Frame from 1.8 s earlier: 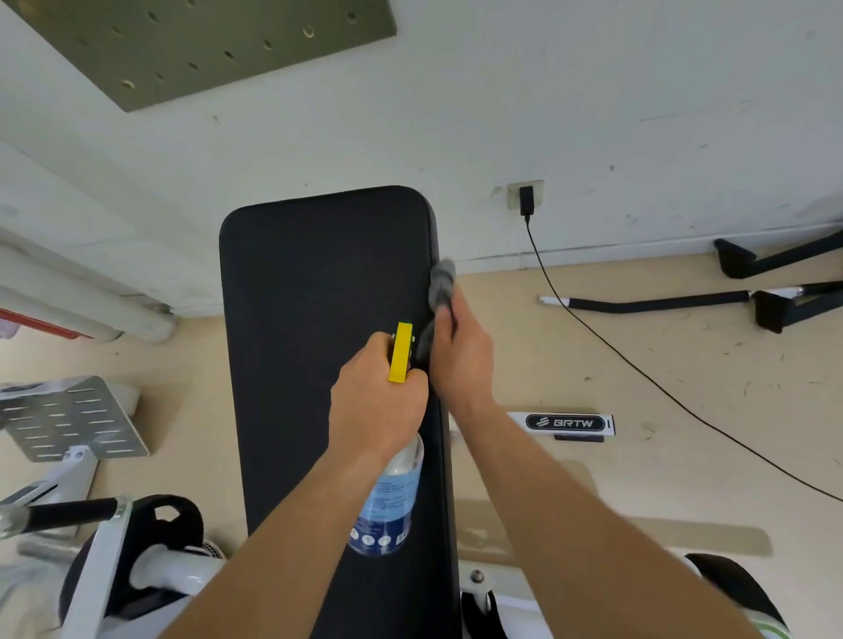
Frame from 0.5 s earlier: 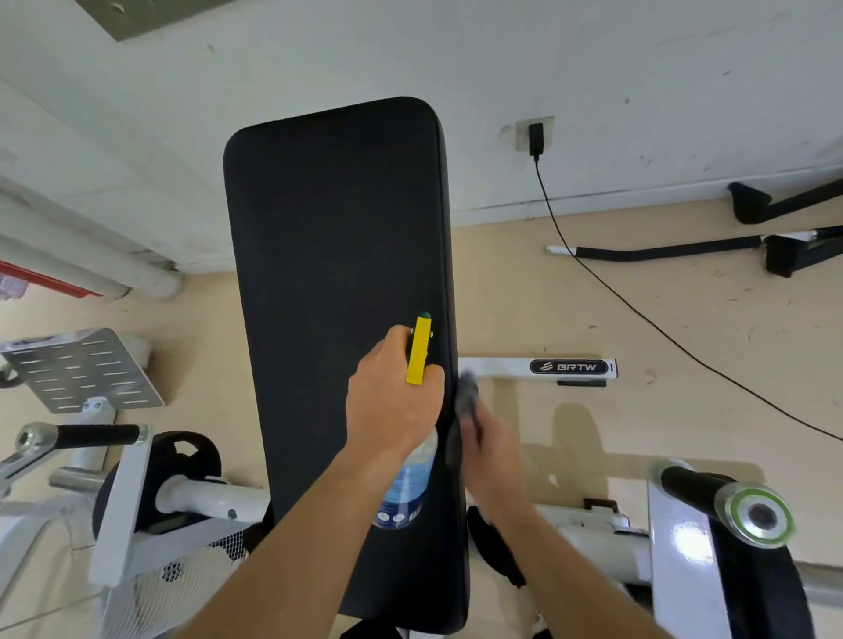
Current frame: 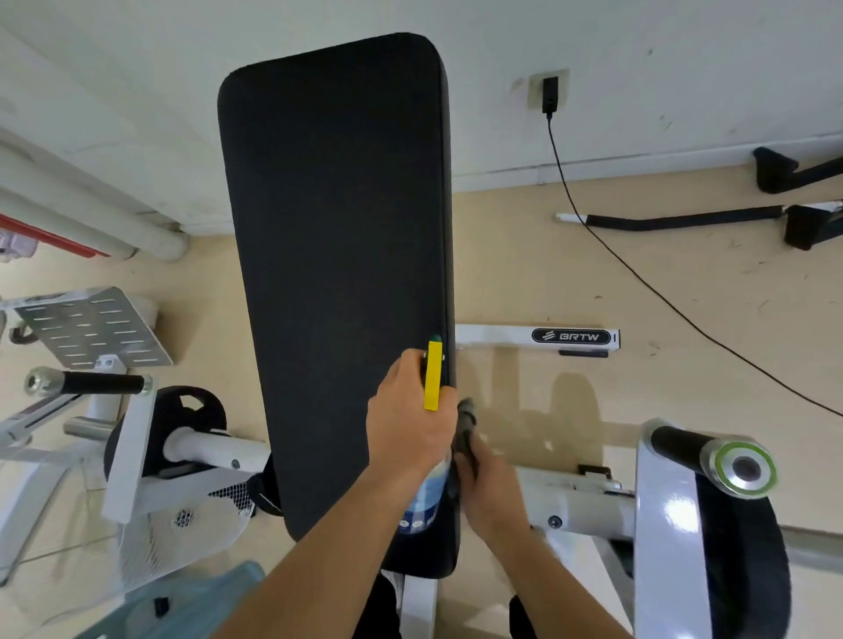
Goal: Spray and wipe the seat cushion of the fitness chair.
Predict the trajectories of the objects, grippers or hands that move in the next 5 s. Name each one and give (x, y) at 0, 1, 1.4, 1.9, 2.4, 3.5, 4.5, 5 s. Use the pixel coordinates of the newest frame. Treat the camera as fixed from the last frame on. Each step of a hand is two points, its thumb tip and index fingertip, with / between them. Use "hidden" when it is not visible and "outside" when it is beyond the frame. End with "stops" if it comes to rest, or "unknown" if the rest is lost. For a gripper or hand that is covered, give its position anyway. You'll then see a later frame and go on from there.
spray bottle with yellow and green head: (427, 430) (423, 495) (390, 493) (364, 514) (407, 569) (392, 578) (389, 579) outside
gray cleaning cloth: (465, 424) (463, 409) (447, 416) (434, 354) (449, 559) (459, 554) (459, 545) (470, 606)
left hand: (440, 385)/(437, 379) (433, 452)/(429, 451) (402, 451)/(403, 451) (383, 489)/(384, 480) (426, 537)/(421, 540) (407, 551)/(403, 539) (408, 563)/(409, 542) outside/(405, 629)
right hand: (460, 451)/(451, 444) (459, 425)/(460, 399) (436, 466)/(444, 411) (422, 392)/(427, 354) (450, 587)/(442, 557) (456, 582)/(451, 559) (453, 576)/(468, 528) (476, 612)/(474, 582)

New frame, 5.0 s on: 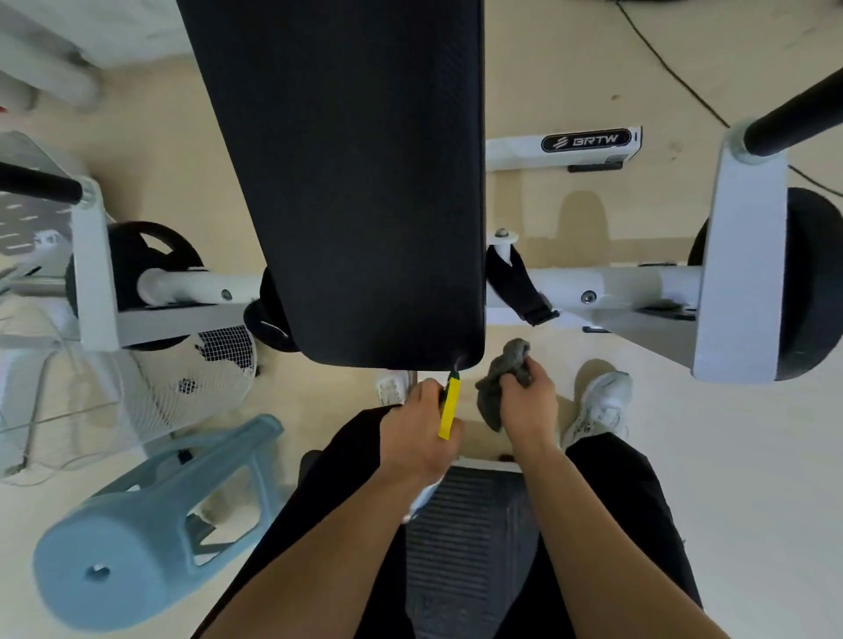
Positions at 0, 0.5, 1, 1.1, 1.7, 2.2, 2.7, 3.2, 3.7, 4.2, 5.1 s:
spray bottle with yellow and green head: (443, 436) (380, 406) (294, 372) (299, 381) (263, 424) (292, 428) (251, 423) (483, 402) (662, 320) (675, 263) (623, 215)
gray cleaning cloth: (502, 379) (460, 369) (460, 369) (446, 374) (337, 371) (440, 375) (448, 335) outside outside outside (830, 109)
left hand: (454, 414)/(439, 402) (397, 389)/(390, 377) (309, 357)/(307, 344) (311, 367)/(310, 351) (270, 406)/(267, 386) (295, 405)/(295, 386) (255, 398)/(256, 370) (539, 377)/(545, 339) (739, 277)/(747, 244) (728, 222)/(715, 206) (671, 184)/(675, 180)
right hand: (509, 382)/(504, 360) (462, 375)/(465, 370) (462, 382)/(462, 355) (454, 377)/(452, 354) (366, 370)/(358, 365) (454, 374)/(437, 366) (468, 326)/(456, 319) outside outside outside (788, 109)/outside

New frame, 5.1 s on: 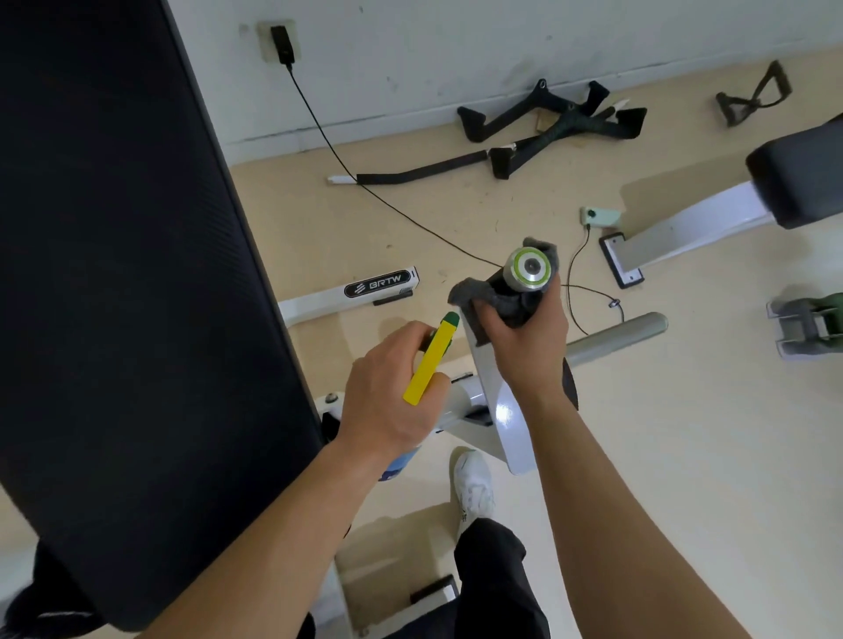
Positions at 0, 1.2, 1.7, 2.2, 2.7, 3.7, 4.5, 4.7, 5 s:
spray bottle with yellow and green head: (414, 394) (440, 371) (435, 368) (437, 374) (439, 368) (427, 352) outside outside outside
gray cleaning cloth: (501, 295) (492, 302) (497, 289) (488, 309) (515, 262) (497, 289) (88, 424) outside outside
left hand: (434, 368)/(437, 360) (453, 347)/(460, 331) (448, 341)/(453, 327) (452, 347)/(456, 333) (453, 341)/(456, 326) (441, 330)/(449, 315) outside outside outside
right hand: (481, 298)/(527, 251) (482, 309)/(490, 292) (470, 285)/(490, 277) (470, 321)/(483, 296) (522, 303)/(516, 241) (465, 274)/(473, 288) (11, 365)/(27, 389) outside outside

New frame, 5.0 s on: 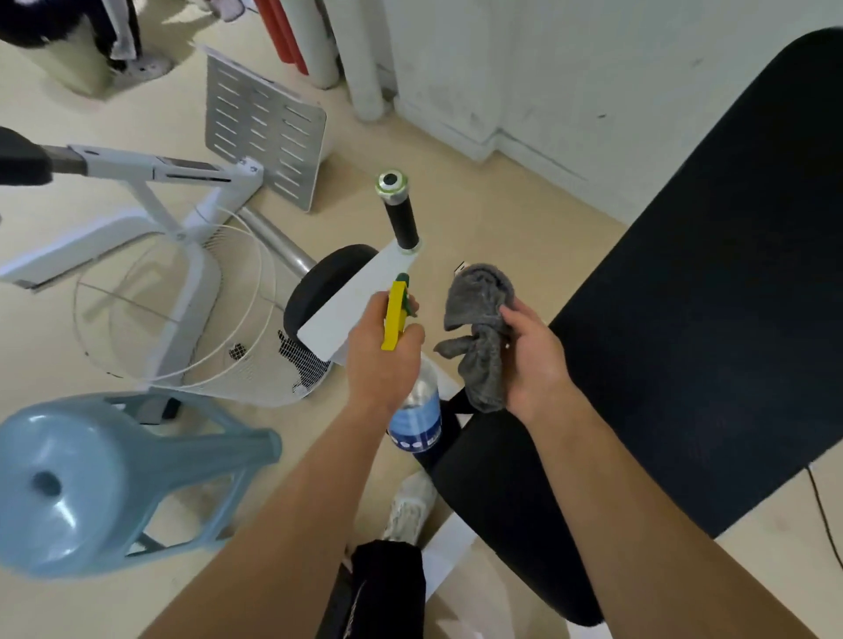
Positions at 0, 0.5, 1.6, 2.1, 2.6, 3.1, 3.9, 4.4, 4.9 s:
spray bottle with yellow and green head: (403, 358) (379, 318) (337, 275) (329, 256) (309, 237) (303, 237) (299, 236) (292, 237) (303, 242)
gray cleaning cloth: (479, 333) (476, 307) (446, 254) (475, 248) (420, 268) (476, 218) (412, 232) (456, 272) (461, 290)
left hand: (413, 332)/(418, 311) (391, 287)/(386, 290) (345, 259)/(354, 233) (335, 243)/(345, 212) (315, 224)/(327, 199) (308, 223)/(316, 195) (304, 222)/(314, 194) (297, 222)/(307, 197) (308, 227)/(317, 201)
right hand: (501, 313)/(489, 294) (464, 263)/(460, 250) (400, 223)/(433, 190) (421, 215)/(427, 202) (375, 192)/(370, 194) (431, 166)/(409, 164) (399, 223)/(394, 208) (413, 212)/(402, 212) (428, 215)/(416, 238)

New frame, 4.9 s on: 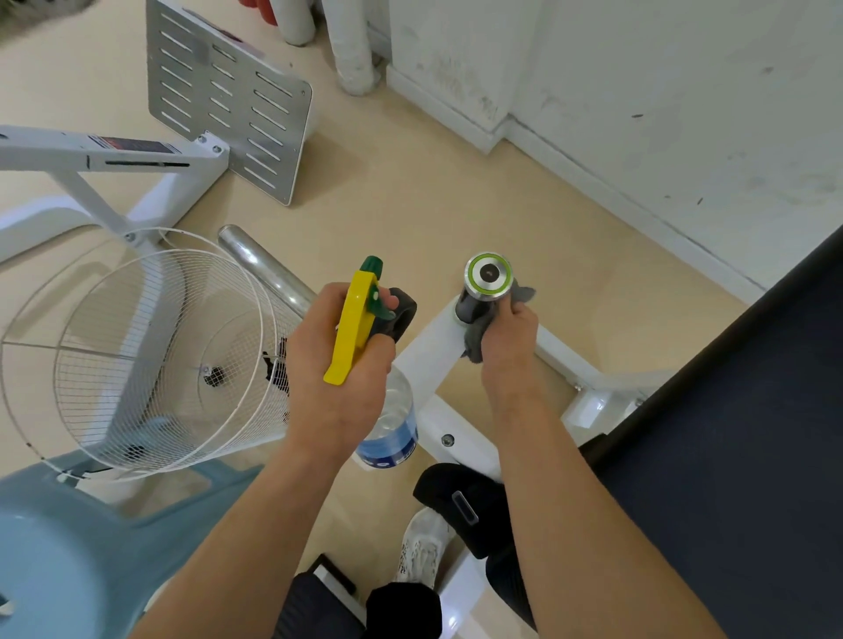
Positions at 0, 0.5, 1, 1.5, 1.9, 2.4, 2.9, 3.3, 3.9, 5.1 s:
spray bottle with yellow and green head: (370, 362) (395, 354) (370, 341) (359, 352) (249, 426) outside outside outside outside outside
gray cleaning cloth: (489, 321) (515, 238) (464, 316) (477, 273) (463, 331) (314, 317) (280, 354) stops
left hand: (376, 339)/(388, 299) (404, 336)/(415, 292) (379, 323)/(390, 282) (376, 322)/(388, 284) (275, 387)/(277, 339) outside outside outside outside outside
right hand: (500, 278)/(489, 313) (519, 224)/(509, 217) (454, 287)/(455, 302) (455, 187)/(456, 235) (394, 255)/(373, 293) (50, 300)/(102, 316) outside/(6, 418) outside unknown

